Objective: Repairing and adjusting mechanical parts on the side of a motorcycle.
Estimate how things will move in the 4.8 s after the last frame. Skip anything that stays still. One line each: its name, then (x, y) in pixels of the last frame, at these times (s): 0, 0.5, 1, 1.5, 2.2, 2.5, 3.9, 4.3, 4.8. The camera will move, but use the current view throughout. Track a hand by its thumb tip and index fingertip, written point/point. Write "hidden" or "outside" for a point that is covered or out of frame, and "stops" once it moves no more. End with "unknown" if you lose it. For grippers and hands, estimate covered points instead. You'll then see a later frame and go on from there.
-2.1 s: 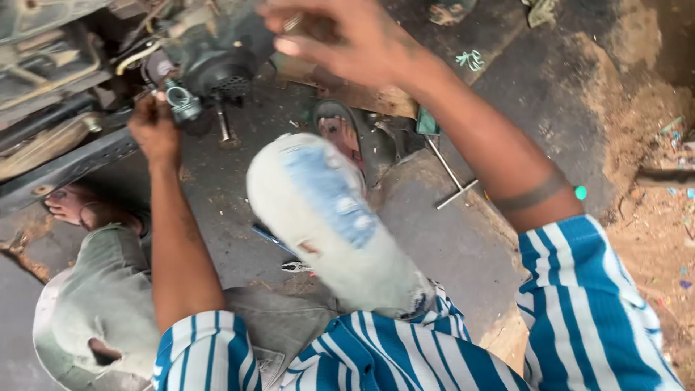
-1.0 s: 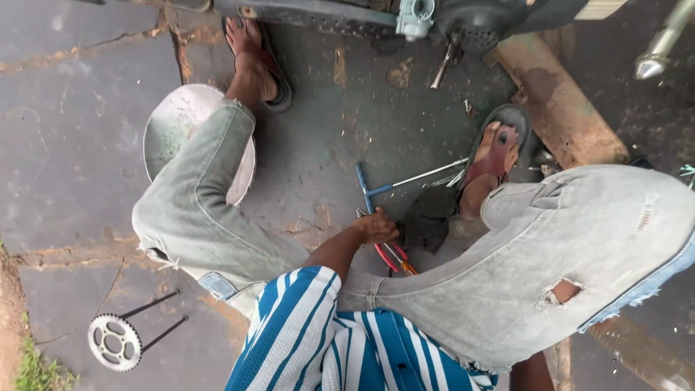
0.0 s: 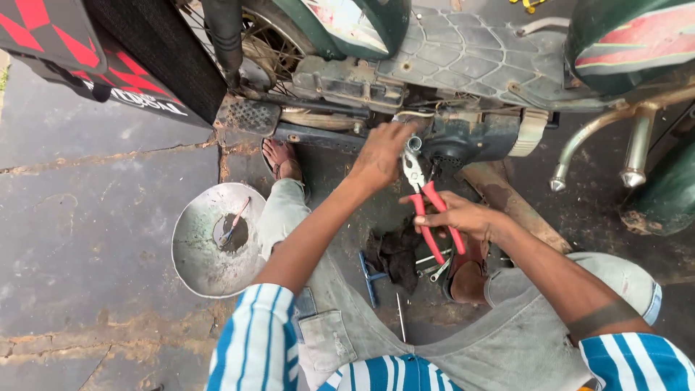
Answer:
red-handled pliers: (425, 202) (435, 130) (408, 116) (425, 117) (432, 120) (439, 121) (419, 129) (403, 133) (395, 140)
left hand: (403, 167)/(411, 130) (432, 148)/(416, 134) (419, 151)/(410, 126) (416, 150)/(404, 124) (415, 153)/(405, 124) (414, 153)/(399, 122) (411, 149)/(397, 124) (414, 147)/(396, 133) (410, 149)/(378, 152)
right hand: (418, 222)/(404, 200) (438, 178)/(432, 170) (426, 156)/(406, 152) (434, 157)/(404, 155) (443, 151)/(406, 153) (457, 142)/(411, 142) (429, 137)/(391, 143) (416, 136)/(377, 145) (404, 143)/(377, 144)

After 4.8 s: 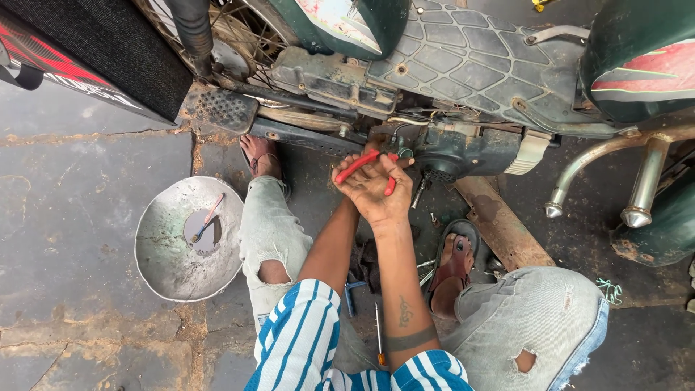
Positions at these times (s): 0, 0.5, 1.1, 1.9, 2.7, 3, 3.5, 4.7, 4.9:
red-handled pliers: (376, 166) (364, 166) (393, 261) (393, 280) stops
left hand: (395, 159)/(360, 159) (380, 158)/(362, 146) (378, 136)/(396, 139) (404, 143)/(393, 141) (416, 154)/(392, 117) (414, 156)/(389, 120) (419, 159)/(402, 134) (409, 158)/(398, 132) (411, 162)/(390, 135)
right hand: (387, 158)/(358, 156) (370, 158)/(354, 158) (382, 269)/(387, 275) (414, 149)/(411, 128) (421, 124)/(425, 108) (414, 128)/(419, 106) (411, 125)/(419, 115) (417, 145)/(397, 134) (406, 145)/(397, 128)

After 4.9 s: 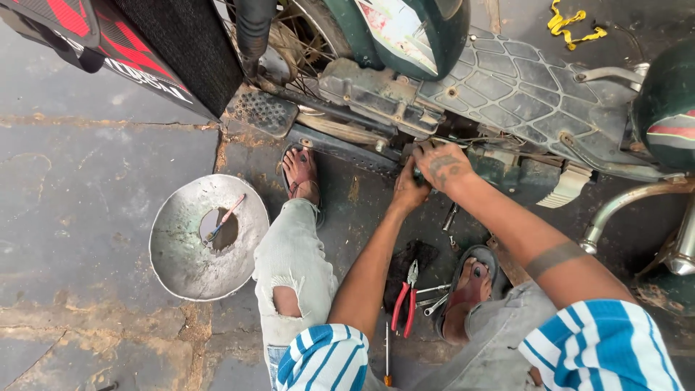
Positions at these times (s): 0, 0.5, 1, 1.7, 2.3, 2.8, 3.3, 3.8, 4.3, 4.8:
small metal carburetor: (419, 172) (419, 173) (411, 173) (406, 170) (406, 174) (396, 167) (394, 169) stops
throttle slide and cap on cable: hidden (458, 187) (428, 173) (428, 182) (432, 185) (426, 186) (425, 187) (426, 188) (421, 189) (411, 178)
left hand: (432, 182)/(413, 153) (424, 185)/(419, 152) (417, 187)/(415, 158) (413, 186)/(414, 155) (406, 190)/(415, 160) (393, 177)/(398, 164) (392, 183)/(394, 164) (398, 190)/(402, 156) (394, 190)/(399, 157) (400, 189)/(401, 155)
right hand: (430, 166)/(422, 148) (467, 182)/(449, 179) (435, 177)/(424, 167) (432, 176)/(417, 169) (445, 180)/(431, 180) (438, 185)/(425, 181) (433, 187)/(423, 185) (435, 190)/(423, 185) (431, 186)/(417, 185) (422, 182)/(409, 166)

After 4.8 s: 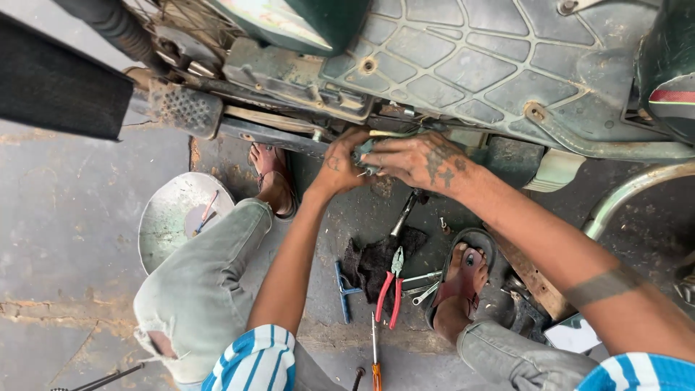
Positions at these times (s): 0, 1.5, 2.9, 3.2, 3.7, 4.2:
small metal carburetor: (367, 156) (382, 158) (383, 161) stops
throttle slide and cap on cable: (371, 171) (389, 169) hidden hidden hidden hidden
left hand: (374, 176)/(373, 134) (381, 185)/(383, 137) (389, 185)/(387, 135) (390, 184)/(387, 134) (394, 184)/(386, 134) (401, 181)/(386, 134)
right hand: (387, 173)/(366, 156) (402, 174)/(403, 164) (401, 174)/(395, 156) (401, 171)/(395, 156) (414, 161)/(389, 148) (397, 158)/(384, 145)

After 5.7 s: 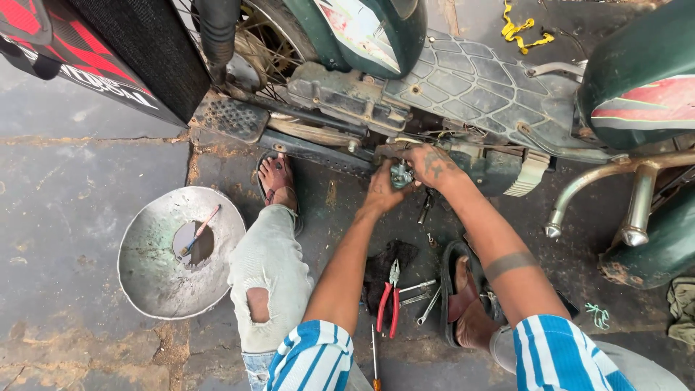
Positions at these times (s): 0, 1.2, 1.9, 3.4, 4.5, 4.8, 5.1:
small metal carburetor: (401, 175) (393, 165) (389, 162) (386, 157) stops
left hand: (419, 188)/(394, 157) (403, 180)/(391, 145) (398, 173)/(385, 145) (392, 164)/(382, 142) (388, 167)/(373, 154) stops
right hand: (416, 171)/(398, 154) (407, 147)/(403, 145) (398, 145)/(395, 143) (386, 148)/(393, 147) stops

